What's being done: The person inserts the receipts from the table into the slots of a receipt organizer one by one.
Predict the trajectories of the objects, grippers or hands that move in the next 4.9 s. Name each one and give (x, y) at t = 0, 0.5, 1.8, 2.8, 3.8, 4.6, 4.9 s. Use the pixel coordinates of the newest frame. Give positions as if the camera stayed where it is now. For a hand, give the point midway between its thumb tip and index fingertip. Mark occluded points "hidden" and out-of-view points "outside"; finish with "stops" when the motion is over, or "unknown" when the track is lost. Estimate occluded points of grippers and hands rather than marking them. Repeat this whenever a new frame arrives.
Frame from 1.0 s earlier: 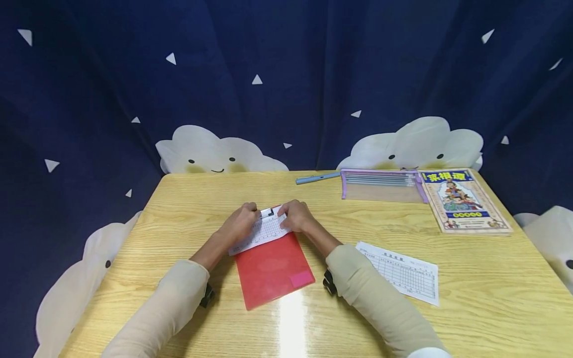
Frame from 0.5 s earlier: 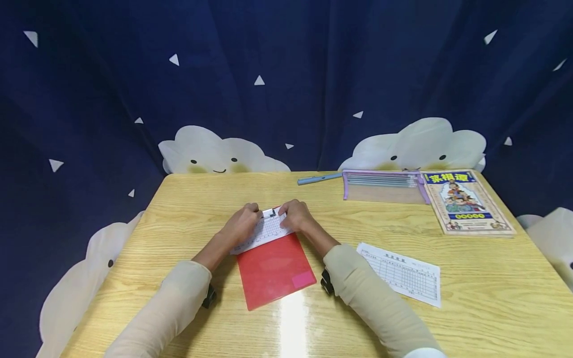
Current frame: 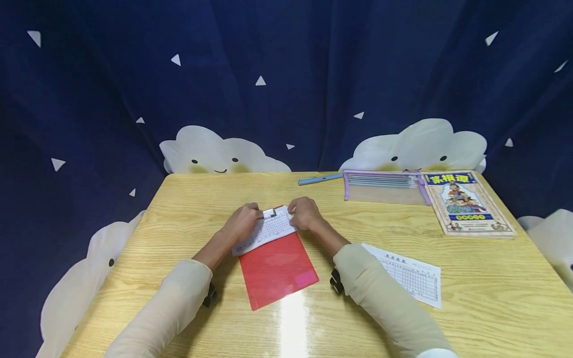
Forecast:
white printed receipt: (403, 274) (403, 274) (401, 274) (400, 256) (353, 224) (280, 239) (270, 237)
right hand: (293, 217) (324, 221) (423, 282) (424, 260) (377, 220) (304, 230) (296, 226)

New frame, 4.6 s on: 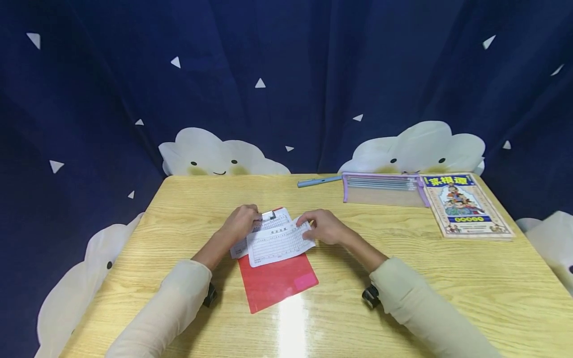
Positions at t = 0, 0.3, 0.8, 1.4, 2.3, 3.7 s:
white printed receipt: (280, 242) (271, 241) (267, 239) (266, 238) (267, 233) (269, 231)
right hand: (304, 232) (296, 228) (289, 225) (287, 225) (287, 222) (293, 217)

